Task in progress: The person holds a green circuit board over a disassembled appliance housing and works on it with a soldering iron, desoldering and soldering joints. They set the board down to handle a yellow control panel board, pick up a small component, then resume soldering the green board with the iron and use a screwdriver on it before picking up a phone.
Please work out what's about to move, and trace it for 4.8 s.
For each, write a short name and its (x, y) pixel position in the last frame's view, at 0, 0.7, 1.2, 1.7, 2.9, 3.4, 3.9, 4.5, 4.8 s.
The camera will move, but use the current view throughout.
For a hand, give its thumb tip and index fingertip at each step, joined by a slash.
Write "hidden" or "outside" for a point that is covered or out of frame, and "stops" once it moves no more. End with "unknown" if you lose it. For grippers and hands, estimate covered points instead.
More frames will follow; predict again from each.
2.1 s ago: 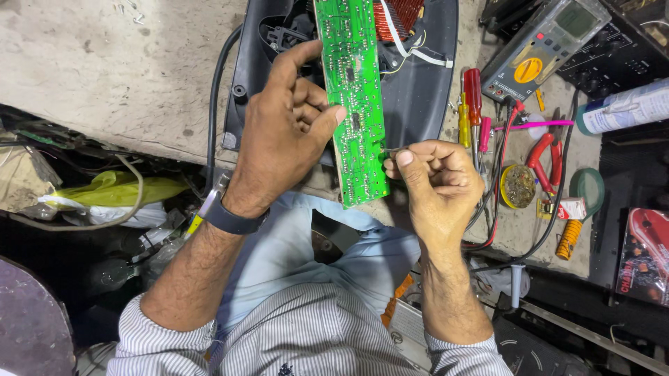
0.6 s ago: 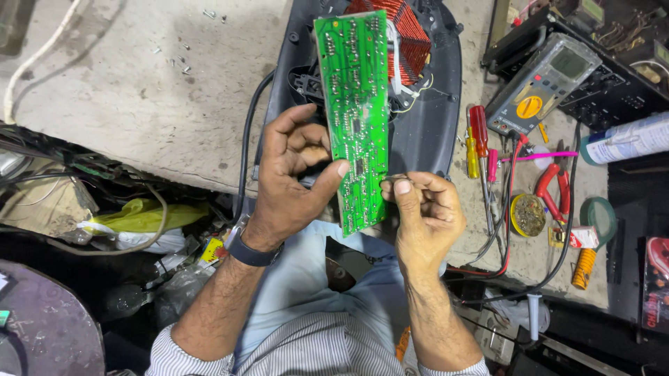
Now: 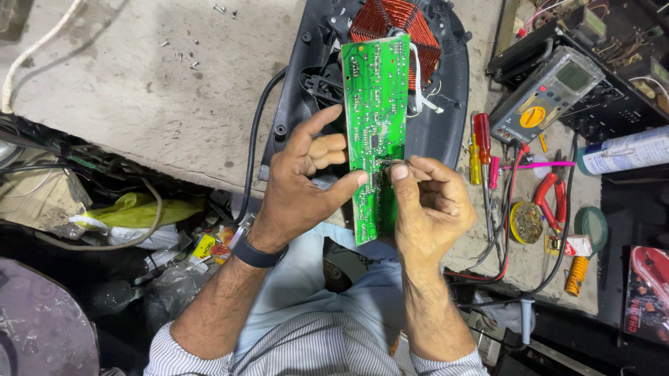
small metal blade: (391, 162) (375, 170) (378, 172) (377, 174) (375, 174) (378, 174) (390, 163) (379, 173) (406, 156)
left hand: (363, 177)/(337, 107) (371, 199)/(345, 110) (372, 197)/(342, 106) (369, 191)/(358, 126) stops
right hand: (401, 171)/(415, 162) (381, 184)/(387, 179) (385, 184)/(391, 181) (383, 188)/(386, 185) (383, 188)/(384, 184) (387, 189)/(387, 185) (393, 174)/(399, 173) (390, 189)/(387, 182) (414, 165)/(422, 158)

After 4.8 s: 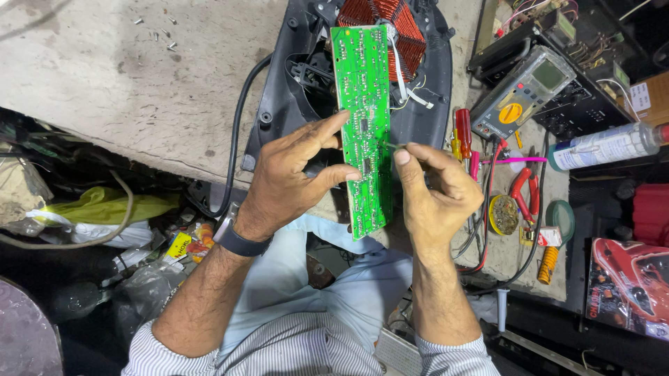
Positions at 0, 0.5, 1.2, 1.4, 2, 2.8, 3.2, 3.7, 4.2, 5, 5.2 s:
green circuit board: (363, 125) (365, 125) (365, 124) (363, 125) (359, 131) (361, 131) (365, 127) (364, 126) (365, 126) (294, 150) (294, 148)
small metal blade: (393, 146) (378, 151) (382, 158) (370, 156) (430, 172) (401, 173) (384, 151) (373, 149) (380, 149) (523, 222) (517, 220)
left hand: (360, 181)/(347, 111) (360, 181)/(348, 112) (360, 181)/(349, 113) (359, 179)/(346, 111) (351, 177)/(340, 113) (352, 177)/(339, 111) (356, 177)/(345, 108) (358, 178)/(348, 109) (359, 178)/(349, 110) (283, 185)/(277, 170) (285, 185)/(278, 170)
right hand: (400, 155)/(408, 148) (387, 158)/(394, 151) (386, 167)/(391, 166) (379, 168)/(383, 167) (437, 185)/(446, 180) (404, 189)/(415, 186) (398, 160)/(406, 153) (386, 152)/(393, 147) (394, 155)/(404, 149) (530, 228)/(534, 227) (523, 225)/(526, 224)

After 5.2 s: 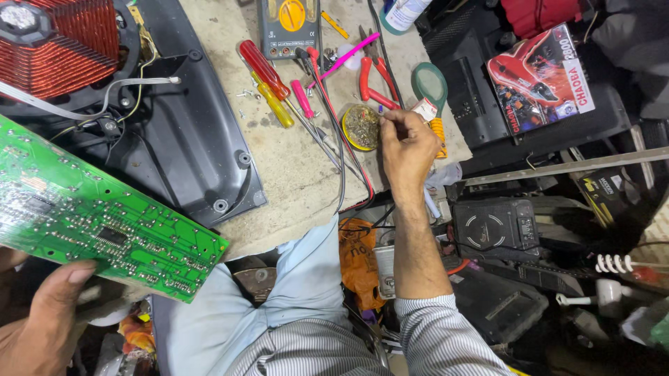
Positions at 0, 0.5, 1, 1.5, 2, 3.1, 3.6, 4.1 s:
green circuit board: (84, 215) (84, 213) (83, 212) (55, 184) (38, 185) stops
small metal blade: (378, 116) (376, 116) (378, 116) (240, 167) (131, 189) (133, 194) (106, 207) (94, 209)
left hand: (104, 264)/(91, 247) (112, 263)/(88, 242) (121, 258)/(83, 230) (117, 239)/outside (121, 241)/outside (119, 243)/outside stops
right hand: (386, 118)/(389, 114) (383, 117)/(387, 113) (384, 117)/(389, 113) (259, 161)/(270, 147) (146, 180)/(158, 170) (149, 190)/(160, 181) (124, 207)/(130, 206) (122, 221)/(127, 222)

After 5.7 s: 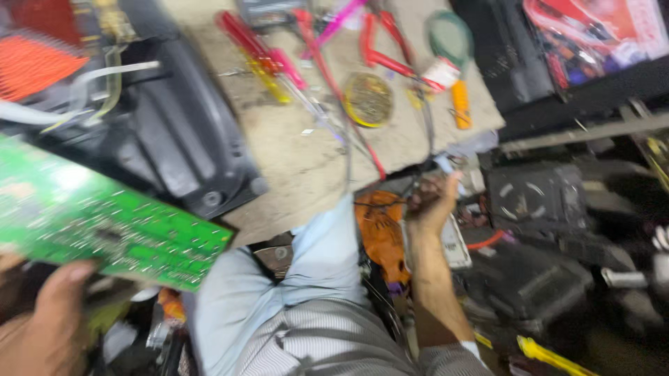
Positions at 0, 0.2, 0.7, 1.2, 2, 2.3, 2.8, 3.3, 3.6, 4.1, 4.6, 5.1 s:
green circuit board: hidden (37, 191) (37, 190) (45, 180) (45, 176) stops
soldering iron with light blue handle: (447, 170) (448, 156) (475, 108) (175, 65) (186, 56) (186, 56) (186, 54) (185, 53) (186, 55) stops
right hand: (465, 173)/(436, 185) (473, 149)/(447, 159) (503, 112)/(471, 113) outside/(217, 20) outside/(221, 14) outside/(225, 20) outside/(225, 26) outside/(223, 24) outside/(223, 24) stops

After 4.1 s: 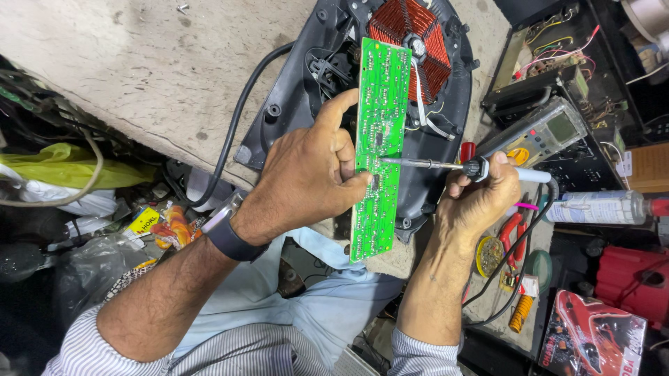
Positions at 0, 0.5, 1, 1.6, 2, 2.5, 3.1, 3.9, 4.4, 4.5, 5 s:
soldering iron with light blue handle: (475, 168) (474, 169) (474, 169) (476, 171) (476, 173) (478, 175) (483, 181) (484, 182) stops
right hand: (505, 155)/(491, 170) (506, 155)/(494, 172) (504, 156)/(493, 171) (508, 158)/(497, 174) (509, 157)/(494, 174) (510, 160)/(495, 178) (524, 167)/(504, 185) (525, 170)/(504, 184) (525, 172)/(504, 185) (526, 172)/(505, 187) (526, 175)/(508, 191)

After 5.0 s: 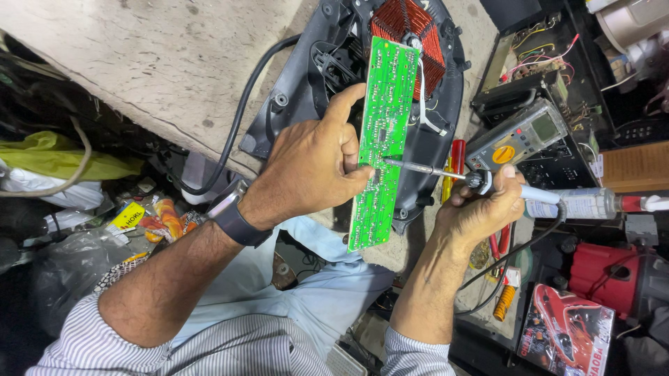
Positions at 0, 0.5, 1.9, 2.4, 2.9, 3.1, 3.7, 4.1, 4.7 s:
soldering iron with light blue handle: (478, 181) (476, 181) (479, 182) (478, 186) (479, 187) (478, 186) (479, 188) (477, 187) (472, 197)
left hand: (367, 174)/(359, 81) (368, 174)/(359, 81) (368, 174)/(359, 82) (369, 174)/(360, 81) (368, 173)/(359, 81) (368, 173)/(360, 80) (369, 175)/(359, 80) (368, 174)/(359, 81) (367, 189)/(363, 76)
right hand: (516, 169)/(498, 184) (514, 169)/(495, 183) (519, 170)/(497, 183) (515, 175)/(498, 190) (518, 177)/(501, 193) (516, 176)/(500, 190) (516, 179)/(500, 193) (516, 178)/(498, 194) (508, 193)/(491, 205)

